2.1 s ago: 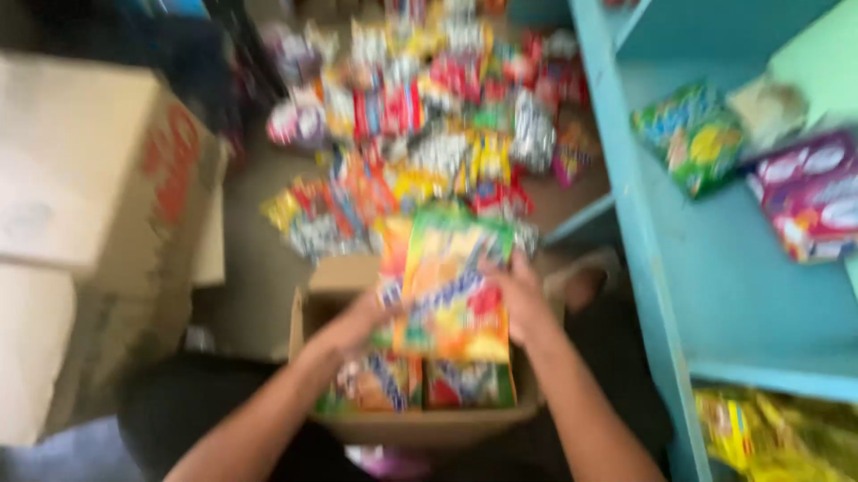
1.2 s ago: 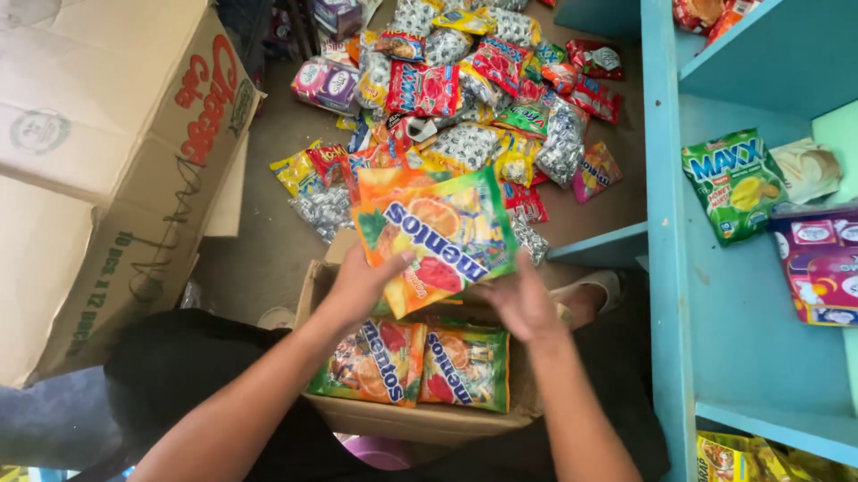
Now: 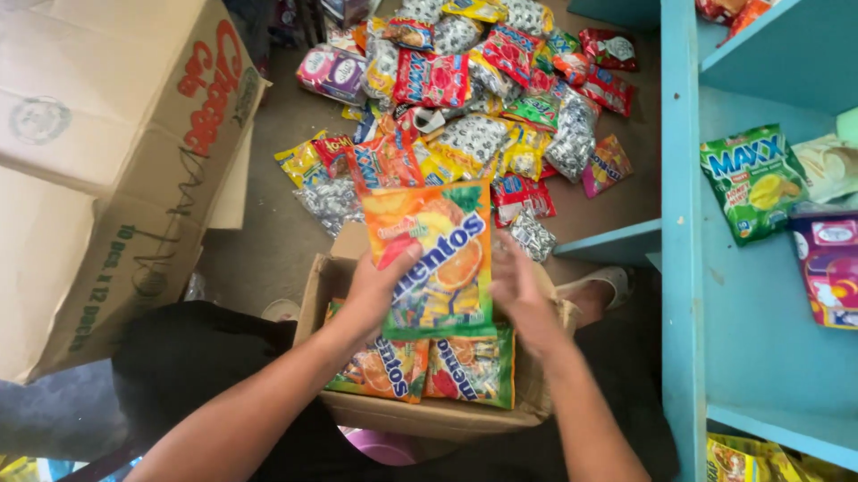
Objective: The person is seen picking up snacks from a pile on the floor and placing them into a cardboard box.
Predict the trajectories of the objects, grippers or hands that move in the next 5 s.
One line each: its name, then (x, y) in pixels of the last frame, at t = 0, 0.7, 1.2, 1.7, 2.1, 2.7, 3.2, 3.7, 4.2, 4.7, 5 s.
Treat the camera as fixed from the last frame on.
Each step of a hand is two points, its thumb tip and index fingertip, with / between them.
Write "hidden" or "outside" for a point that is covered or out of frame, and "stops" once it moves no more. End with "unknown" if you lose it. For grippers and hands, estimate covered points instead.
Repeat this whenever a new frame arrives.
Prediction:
orange and green Mentos bags: (432, 258) (483, 332) (488, 371) (481, 377) (484, 374) (482, 371) (484, 372) (480, 373) stops
left hand: (416, 250)/(418, 241) (431, 266)/(439, 257) (450, 353)/(456, 321) (430, 327)/(408, 326) (432, 318)/(409, 327) (430, 320)/(401, 343) (431, 321)/(400, 345) (428, 319)/(401, 336) (432, 318)/(402, 343) (417, 291)/(414, 265) (388, 282)/(395, 278)
right hand: (491, 277)/(499, 244) (517, 349)/(506, 303) (484, 383)/(474, 319) (469, 375)/(471, 330) (444, 340)/(453, 325) (445, 350)/(450, 321) (445, 351)/(445, 321) (440, 343)/(444, 317) (444, 339)/(448, 310) (484, 300)/(490, 260) (487, 292)/(486, 290)

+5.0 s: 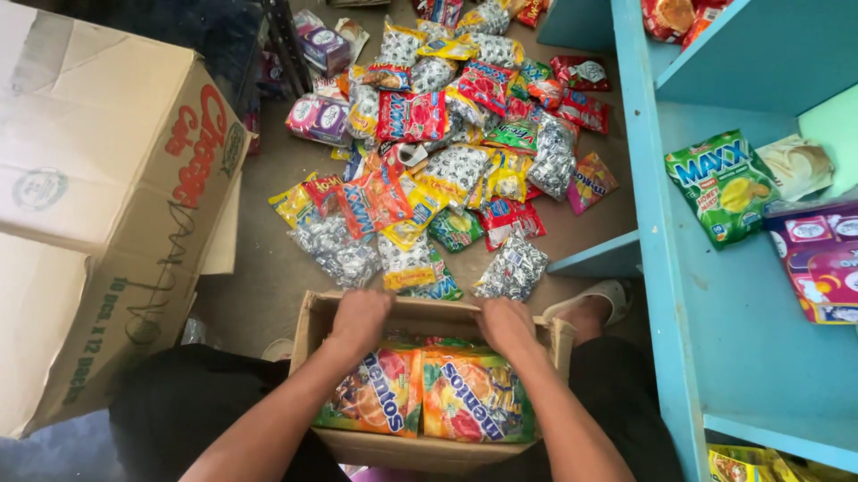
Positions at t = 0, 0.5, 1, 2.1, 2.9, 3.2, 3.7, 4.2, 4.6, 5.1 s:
orange Maxx candy bag: (374, 202) (374, 202) (374, 202) (374, 202) (374, 202) (374, 202) (381, 202) (384, 199) (374, 185) (362, 184)
left hand: (377, 312)/(384, 307) (377, 309)/(389, 293) (379, 314)/(385, 309) (384, 315)/(400, 291) (398, 261)/(387, 263) (365, 235)/(356, 231) (381, 209)/(367, 181) (382, 208)/(362, 187) (373, 196)/(352, 179) (427, 231)/(404, 186)
right hand: (476, 312)/(477, 310) (479, 315)/(476, 303) (483, 325)/(471, 315) (485, 322)/(471, 298) (605, 211)/(622, 177) (623, 204)/(624, 191) (657, 210)/(652, 209) (657, 207)/(654, 203) (643, 198)/(640, 192) (650, 206)/(647, 199)

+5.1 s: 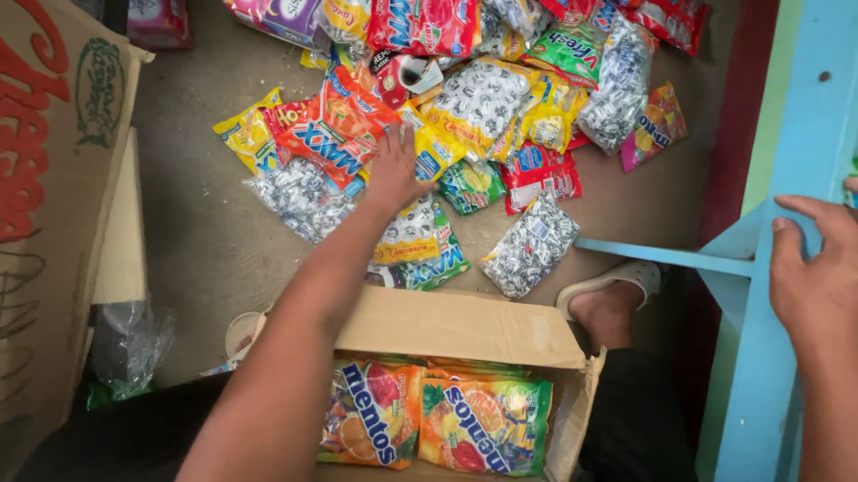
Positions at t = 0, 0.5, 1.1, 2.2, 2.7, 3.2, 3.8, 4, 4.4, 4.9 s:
yellow candy bag with blue label: (426, 150) (415, 125) (420, 198) (353, 158) stops
green Maxx candy bag: (437, 254) (437, 254) (437, 254) (469, 248) (490, 208) (587, 262) outside outside (433, 467) (433, 447)
green Maxx candy bag: (471, 185) (471, 185) (471, 185) (471, 185) (502, 191) (577, 205) (459, 293) (421, 322) (346, 378) (346, 363)
left hand: (434, 189)/(405, 123) (407, 145)/(403, 119) (428, 238)/(437, 209) (461, 232)/(462, 220) (484, 190)/(466, 156) (542, 239)/(523, 207) (340, 403)/(337, 335) (356, 392)/(417, 371) (372, 367)/(412, 357) (365, 354)/(405, 351)
right hand: (788, 231)/(787, 220) (784, 235)/(780, 219) (784, 236)/(782, 226) (794, 242)/(791, 225) (790, 230)/(789, 215) (807, 222)/(849, 196) (451, 447)/(446, 373) (468, 419)/(447, 376) (463, 417)/(446, 372) (463, 401)/(449, 363)

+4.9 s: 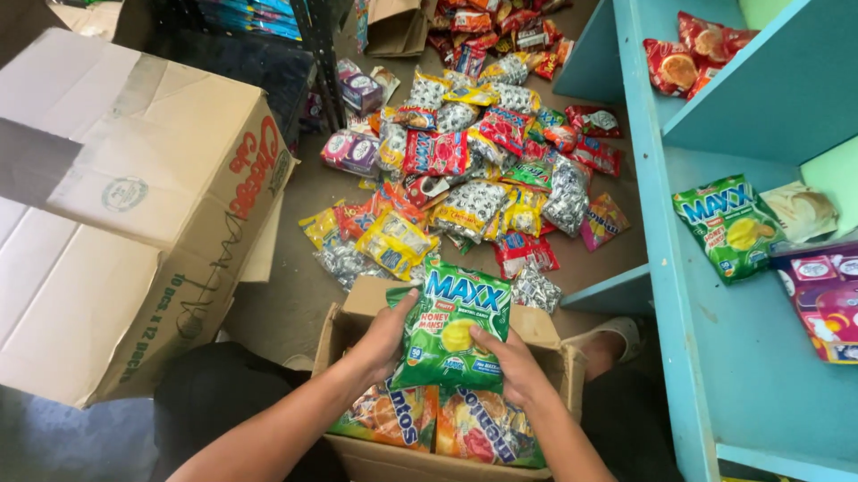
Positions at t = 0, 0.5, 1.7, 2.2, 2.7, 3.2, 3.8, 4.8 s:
green Maxx candy bag: (456, 328) (499, 302) (469, 331) (517, 303) (466, 326) (491, 360) (474, 332) (504, 319)
green Maxx candy bag: (402, 300) (419, 299) (424, 301) (430, 311) (431, 265) (435, 375) (475, 323) (506, 306)
left hand: (415, 292)/(437, 304) (391, 268)/(423, 277) (403, 279)/(435, 286) (391, 271)/(423, 273) (400, 280)/(428, 265) (451, 322)/(474, 334) (444, 306)/(464, 310) (436, 344)/(428, 345)
right hand: (474, 327)/(465, 316) (507, 314)/(505, 304) (492, 332)/(484, 316) (557, 293)/(533, 283) (501, 318)/(470, 310) (519, 333)/(507, 320) (498, 316)/(498, 299) (500, 339)/(521, 306)

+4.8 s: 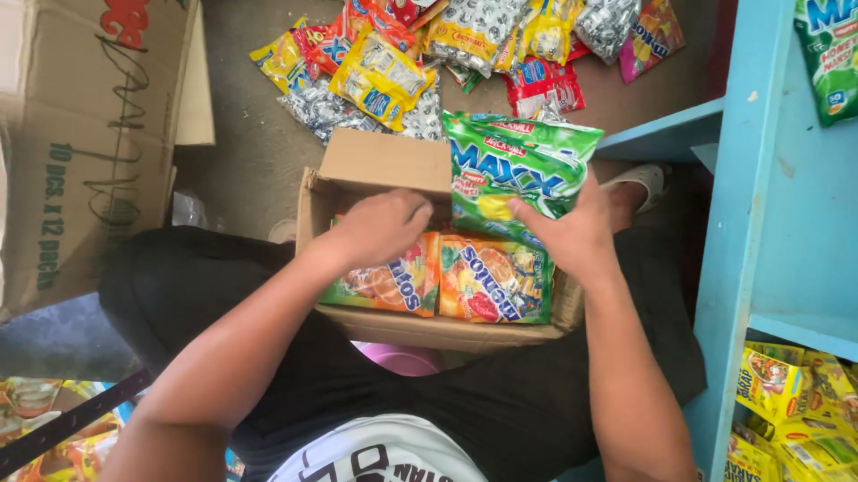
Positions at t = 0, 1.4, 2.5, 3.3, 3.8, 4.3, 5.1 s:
green Maxx candy bag: (516, 178) (400, 213) hidden (410, 215) (408, 213) (394, 214) (385, 216)
green Maxx candy bag: (520, 161) (401, 212) hidden (411, 215) (408, 213) (394, 210) (385, 211)
left hand: (429, 211)/(421, 209) (422, 242)/(413, 226) (401, 228)/(395, 218) (393, 221)/(379, 220) (398, 223)/(379, 222) (377, 220)/(370, 219) (431, 236)/(425, 223)
right hand: (510, 204)/(539, 159) (430, 225)/(407, 193) (406, 199)/(399, 188) (429, 235)/(425, 210) (512, 220)/(519, 148) (509, 211)/(500, 177) (508, 223)/(491, 202)

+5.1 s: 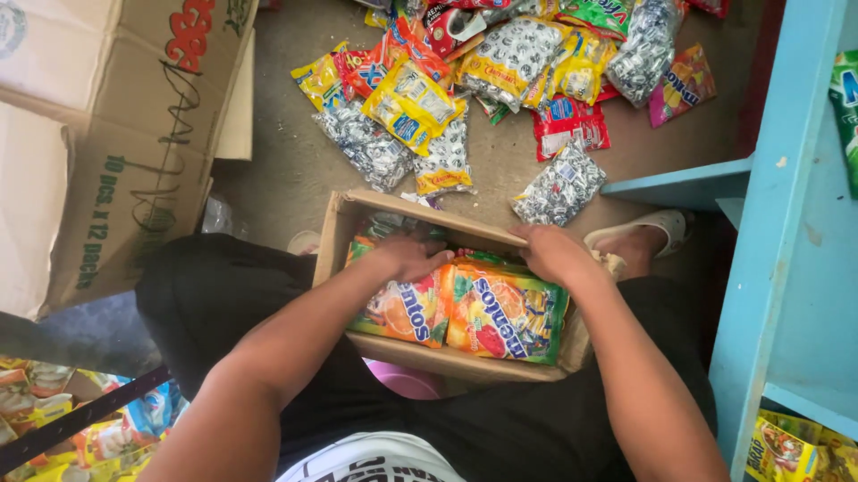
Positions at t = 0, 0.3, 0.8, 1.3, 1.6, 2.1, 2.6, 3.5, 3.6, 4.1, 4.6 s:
small open cardboard box: (453, 287) (453, 286) (451, 283) (456, 286) (459, 287) (460, 286) (457, 287) (457, 283) (456, 284) (461, 284) (460, 263)
left hand: (450, 256)/(444, 241) (447, 256)/(438, 245) (458, 280)/(434, 269) (459, 288)/(440, 254) (459, 288)/(441, 254) (458, 288)/(439, 256) (458, 288)/(438, 258) (459, 287)/(438, 257) (459, 286)/(438, 256) (500, 298)/(499, 260) (404, 189)/(399, 187)

